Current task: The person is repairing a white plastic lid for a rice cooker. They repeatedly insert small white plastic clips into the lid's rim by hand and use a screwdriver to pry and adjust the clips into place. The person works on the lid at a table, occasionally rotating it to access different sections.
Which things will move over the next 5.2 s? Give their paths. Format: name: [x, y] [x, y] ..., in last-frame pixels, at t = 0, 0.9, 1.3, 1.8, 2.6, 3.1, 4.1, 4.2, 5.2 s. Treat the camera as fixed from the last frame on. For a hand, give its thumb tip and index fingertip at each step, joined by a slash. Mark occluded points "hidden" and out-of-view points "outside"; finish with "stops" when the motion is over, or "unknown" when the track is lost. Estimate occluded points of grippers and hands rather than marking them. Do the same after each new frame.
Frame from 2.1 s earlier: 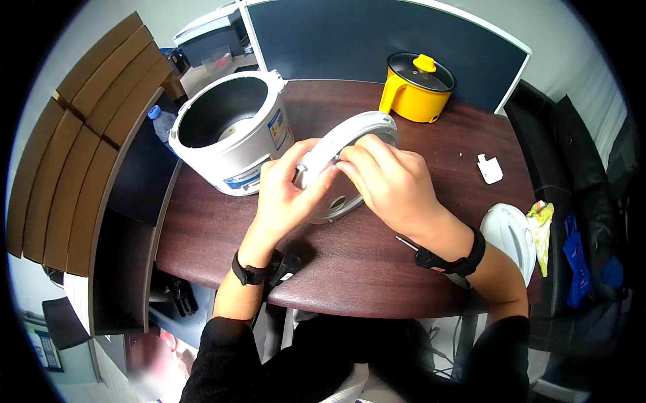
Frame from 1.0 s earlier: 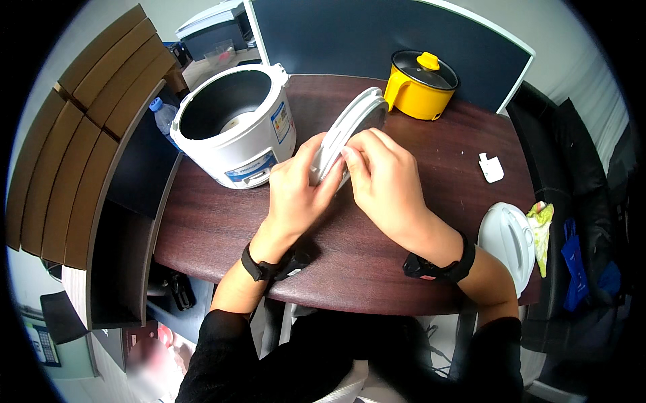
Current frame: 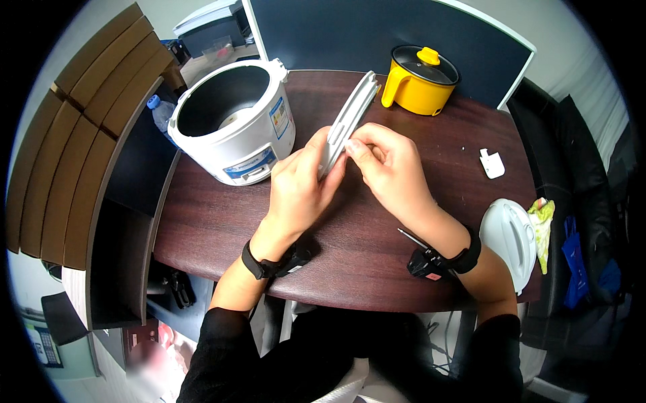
white round lid with perforated metal plate: [347, 125] [353, 133] [373, 142] [388, 150] [399, 148] [394, 144] [400, 151] [401, 151] [407, 154]
tiny silver screw: [463, 148] hidden hidden hidden hidden hidden [410, 124] [412, 124] [417, 128]
left hand: [340, 157]/[331, 124] [329, 149]/[314, 121] [326, 141]/[322, 128] [379, 128]/[362, 118] [399, 126]/[381, 114] [395, 123]/[379, 107] [403, 129]/[389, 115] [403, 129]/[389, 117] [407, 134]/[397, 113]
right hand: [346, 143]/[347, 146] [416, 111]/[429, 99] [420, 119]/[420, 122] [416, 129]/[427, 124] [457, 146]/[464, 146] [450, 122]/[454, 124] [411, 131]/[417, 129] [412, 131]/[418, 129] [419, 132]/[421, 135]

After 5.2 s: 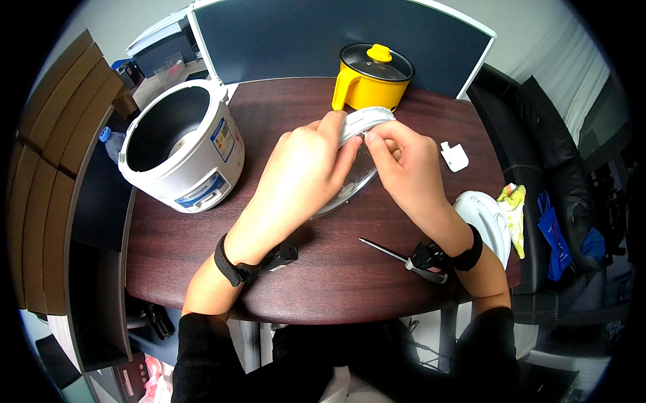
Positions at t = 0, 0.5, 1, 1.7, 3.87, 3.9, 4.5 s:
white round lid with perforated metal plate: [356, 163] [355, 162] [356, 161] [357, 160] [363, 156] stops

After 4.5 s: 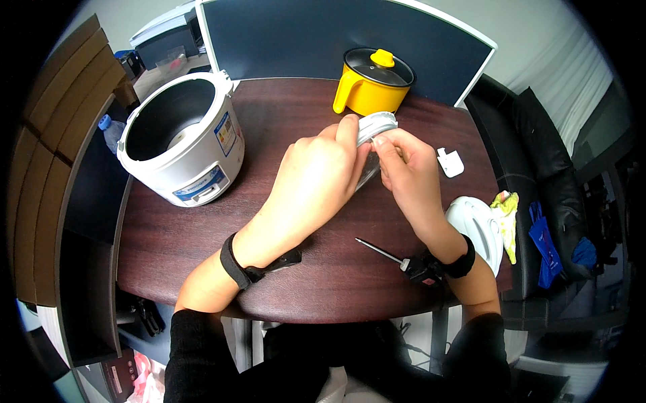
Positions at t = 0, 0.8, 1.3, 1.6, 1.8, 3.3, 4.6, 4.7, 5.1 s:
white round lid with perforated metal plate: [369, 154] [369, 147] [367, 145] [368, 144] [369, 146] [367, 161] [364, 156] [367, 155] [330, 164]
left hand: [360, 149]/[352, 124] [360, 154]/[351, 128] [357, 154]/[349, 123] [358, 156]/[349, 126] [359, 157]/[351, 132] [361, 152]/[350, 127] [320, 165]/[308, 143] [322, 153]/[313, 137] [319, 129]/[308, 110]
right hand: [374, 140]/[369, 149] [374, 142]/[380, 147] [371, 144]/[378, 142] [370, 144]/[375, 149] [374, 145]/[381, 144] [412, 146]/[416, 138] [417, 172]/[421, 159] [416, 175]/[421, 164] [400, 243]/[407, 223]

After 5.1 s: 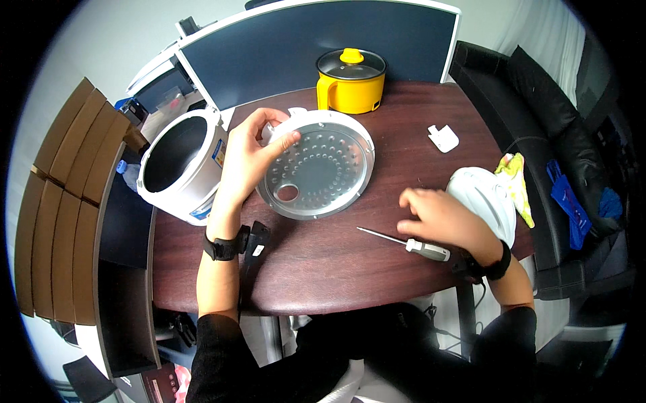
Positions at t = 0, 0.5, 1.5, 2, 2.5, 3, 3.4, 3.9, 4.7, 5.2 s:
white round lid with perforated metal plate: [315, 164] [316, 157] [314, 153] stops
screwdriver with gray and white handle: [406, 244] [419, 224] [399, 149] [398, 156] [399, 158] [401, 158] [396, 161] [382, 169] [396, 155] [392, 153]
left hand: [297, 136]/[286, 123] [317, 137]/[303, 120] [320, 127]/[300, 118] [323, 128]/[297, 124] [327, 128]/[302, 127] [327, 125]/[302, 125] [329, 127]/[305, 127] [319, 124]/[298, 123] stops
right hand: [402, 225]/[407, 205] [425, 237]/[430, 229] [410, 171]/[409, 150] [398, 175]/[400, 159] [399, 176]/[402, 158] [401, 176]/[401, 158] [394, 178]/[395, 166] [389, 156]/[367, 174] [395, 161]/[401, 165] [389, 156]/[393, 161]

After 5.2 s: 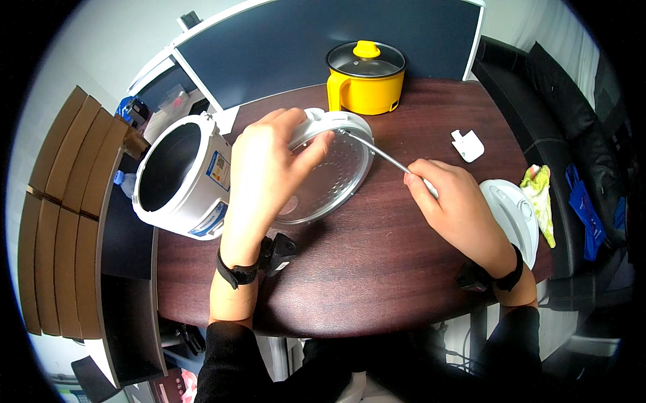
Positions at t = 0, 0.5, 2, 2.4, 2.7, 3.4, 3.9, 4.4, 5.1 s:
white round lid with perforated metal plate: [321, 167] [323, 170] [323, 168] [326, 170] [326, 171] [328, 171] [324, 173] [325, 171] [335, 140]
screwdriver with gray and white handle: [414, 175] [411, 177] [404, 172] [409, 171] [409, 171] [407, 173] [393, 202] [405, 171] [384, 207]
left hand: [330, 136]/[301, 132] [334, 141]/[306, 132] [333, 140]/[303, 133] [338, 143]/[306, 133] [338, 142]/[307, 134] [337, 142]/[309, 134] [332, 139]/[306, 136] [338, 142]/[306, 133] [342, 144]/[315, 142]
right hand: [409, 177]/[413, 181] [406, 176]/[418, 189] [396, 167]/[411, 193] [403, 170]/[423, 192] [404, 170]/[423, 191] [403, 172]/[423, 193] [384, 177]/[397, 221] [399, 169]/[417, 192] [372, 178]/[391, 217]

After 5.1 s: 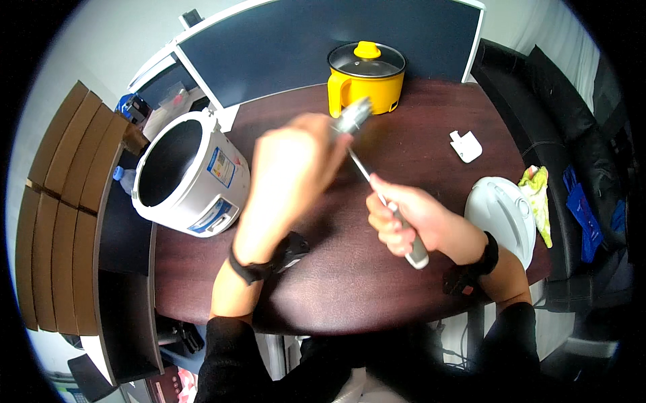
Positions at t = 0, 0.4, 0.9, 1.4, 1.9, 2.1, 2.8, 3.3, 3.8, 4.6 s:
white round lid with perforated metal plate: [338, 136] [297, 158] [320, 164] [327, 165] [326, 168] [328, 168] [331, 169] [333, 173] stops
screwdriver with gray and white handle: [386, 204] [409, 188] [407, 174] [421, 167] [407, 152] [408, 155] [405, 153] [404, 178] [400, 162] [398, 160]
left hand: [345, 141]/[319, 138] [308, 130]/[278, 130] [319, 135]/[317, 108] [336, 130]/[331, 111] [336, 133]/[326, 109] [338, 132]/[328, 107] [342, 130]/[332, 105] [342, 130]/[331, 112] stops
right hand: [373, 175]/[392, 214] [400, 164]/[418, 220] [401, 177]/[423, 199] [418, 171]/[429, 184] [406, 153]/[412, 166] [403, 155]/[416, 166] [399, 153]/[421, 170] [391, 159]/[403, 198] [393, 159]/[409, 188] [389, 159]/[408, 187]

